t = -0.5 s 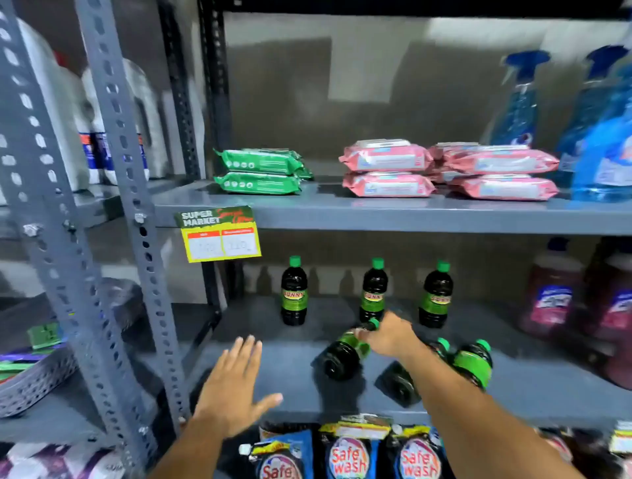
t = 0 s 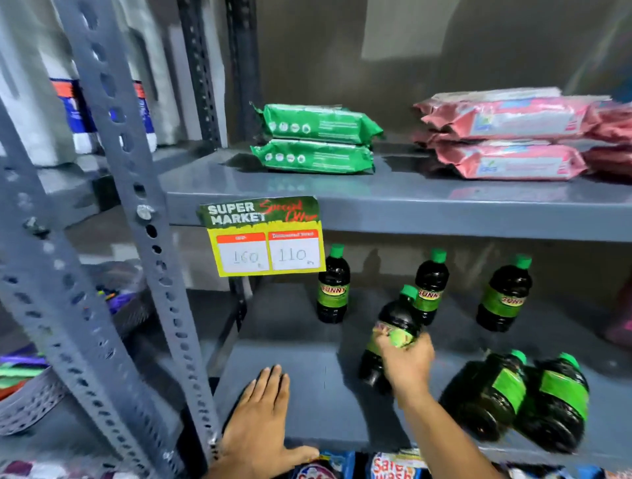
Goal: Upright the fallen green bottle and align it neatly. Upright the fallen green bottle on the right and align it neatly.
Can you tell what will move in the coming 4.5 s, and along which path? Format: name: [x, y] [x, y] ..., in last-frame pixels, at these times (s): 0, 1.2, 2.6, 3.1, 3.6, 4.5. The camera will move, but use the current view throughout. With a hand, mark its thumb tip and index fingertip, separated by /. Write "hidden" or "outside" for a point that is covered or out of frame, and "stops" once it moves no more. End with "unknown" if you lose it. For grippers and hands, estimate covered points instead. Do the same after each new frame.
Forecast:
dark bottle with green cap and label: [391, 334] [350, 350] stops
dark bottle with green cap and label: [495, 395] [482, 391] [455, 347] stops
dark bottle with green cap and label: [556, 404] [556, 404] [547, 400] [548, 401] [546, 374] [548, 355]
right hand: [377, 337]/[401, 331] [444, 370]/[504, 349] [511, 372]/[582, 383] [518, 381]/[574, 396] [525, 361]/[570, 364] [528, 384]/[555, 359]

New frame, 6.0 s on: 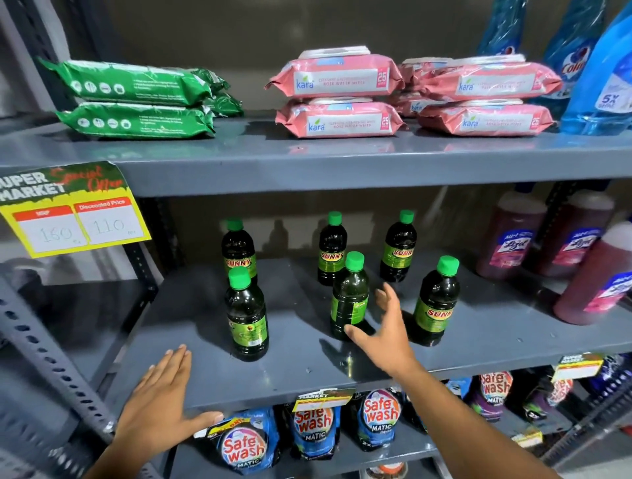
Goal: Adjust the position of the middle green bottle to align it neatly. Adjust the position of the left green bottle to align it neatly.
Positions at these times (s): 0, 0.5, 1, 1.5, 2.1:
dark bottle with green cap and label: [349, 298] [351, 301] [345, 303] [346, 313] [346, 313]
right hand: [344, 330]/[378, 287] [336, 332]/[356, 299] [324, 335]/[345, 310] [303, 356]/[325, 324] [228, 352]/[252, 308]

